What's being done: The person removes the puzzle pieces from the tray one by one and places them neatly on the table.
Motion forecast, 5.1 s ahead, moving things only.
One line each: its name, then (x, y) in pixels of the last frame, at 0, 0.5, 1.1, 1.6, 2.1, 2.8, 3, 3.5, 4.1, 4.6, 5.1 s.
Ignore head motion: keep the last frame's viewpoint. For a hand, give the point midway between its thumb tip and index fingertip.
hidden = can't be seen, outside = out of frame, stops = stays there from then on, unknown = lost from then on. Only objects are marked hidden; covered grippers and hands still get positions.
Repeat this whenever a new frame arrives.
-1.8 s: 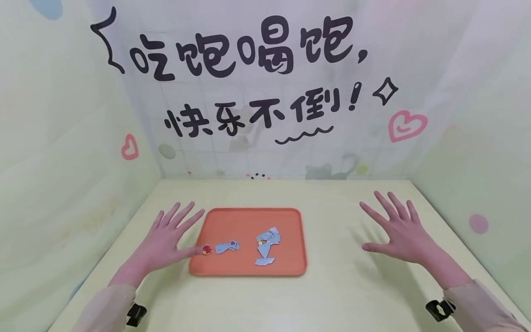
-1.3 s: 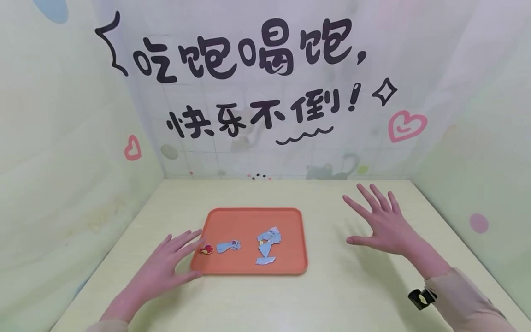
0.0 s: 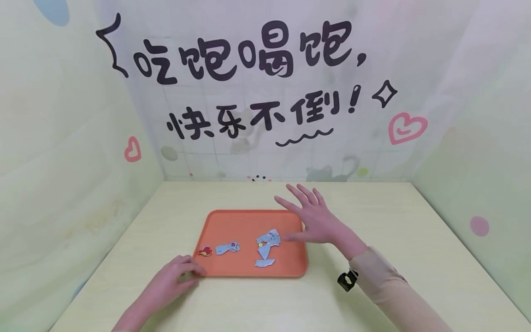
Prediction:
blue triangular puzzle piece: (265, 252) (265, 252) (265, 252) (265, 252) (265, 252) (261, 253) (262, 253) (262, 248) (274, 220) (295, 207) (308, 204)
left hand: (194, 278) (194, 275) (190, 276) (188, 278) (186, 267) (186, 263) stops
right hand: (271, 217) (260, 219) (255, 218) (249, 225) (246, 241) (251, 253) (251, 254) (252, 248) (263, 219) (285, 205) (298, 203)

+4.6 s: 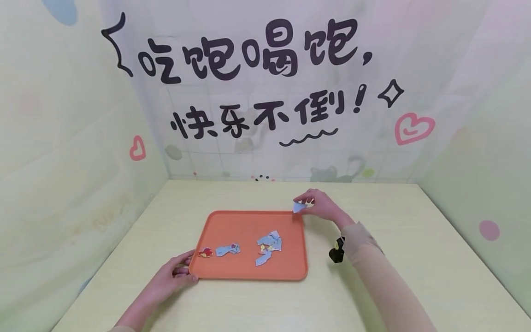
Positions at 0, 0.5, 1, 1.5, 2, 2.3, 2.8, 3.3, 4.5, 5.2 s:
blue triangular puzzle piece: (299, 207) (312, 204) (313, 210) stops
right hand: (288, 206) (302, 204) (303, 210) (303, 210) (303, 210) (302, 210) (301, 210) (279, 210) (267, 248) (271, 244)

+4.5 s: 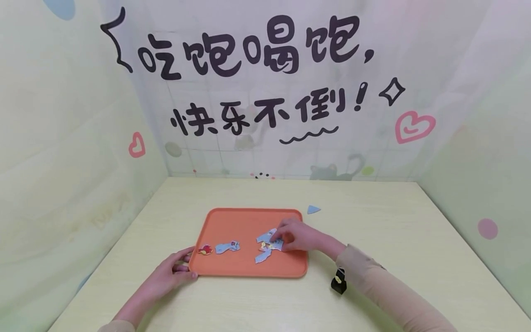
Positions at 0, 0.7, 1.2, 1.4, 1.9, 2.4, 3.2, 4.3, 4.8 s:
blue and yellow irregular puzzle piece: (270, 245) (273, 241) (285, 220) (292, 211) (314, 197) (328, 194) (333, 208) stops
right hand: (267, 245) (271, 241) (281, 221) (288, 213) (308, 199) (323, 197) (328, 210) stops

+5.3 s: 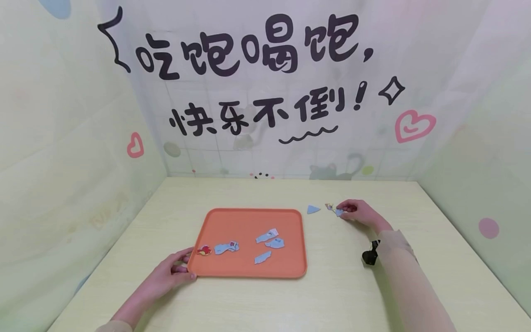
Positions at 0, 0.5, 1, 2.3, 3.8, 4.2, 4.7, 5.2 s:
long blue rectangular puzzle piece: (266, 236) (266, 236) (266, 236) (266, 236) (272, 231) (286, 215) (314, 197) (339, 191)
right hand: (330, 211) (326, 207) (303, 195) (262, 223) (268, 229) (282, 214) (311, 197) (335, 191)

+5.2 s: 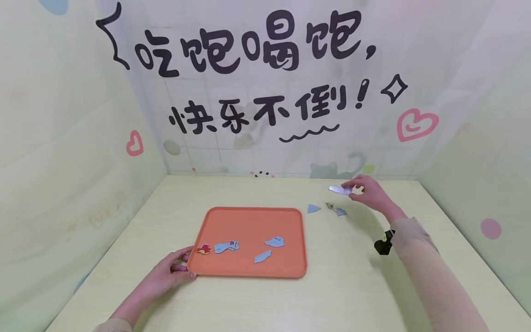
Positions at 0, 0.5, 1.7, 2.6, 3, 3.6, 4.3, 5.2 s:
long blue rectangular puzzle piece: (340, 190) (355, 194) (358, 211) stops
right hand: (336, 191) (351, 196) (353, 211) (352, 212) (352, 212) (326, 199) (276, 218) (265, 241)

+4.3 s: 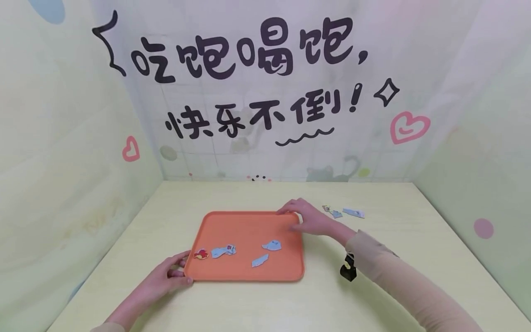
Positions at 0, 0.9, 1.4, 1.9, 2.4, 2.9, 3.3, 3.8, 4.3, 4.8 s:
blue curved wedge puzzle piece: (272, 245) (272, 245) (273, 246) (273, 244) (283, 228) (317, 203) (345, 193) (365, 193) (376, 200) (378, 208)
right hand: (272, 221) (262, 244) (263, 247) (265, 245) (276, 229) (310, 204) (338, 194) (357, 194) (367, 200) (369, 208)

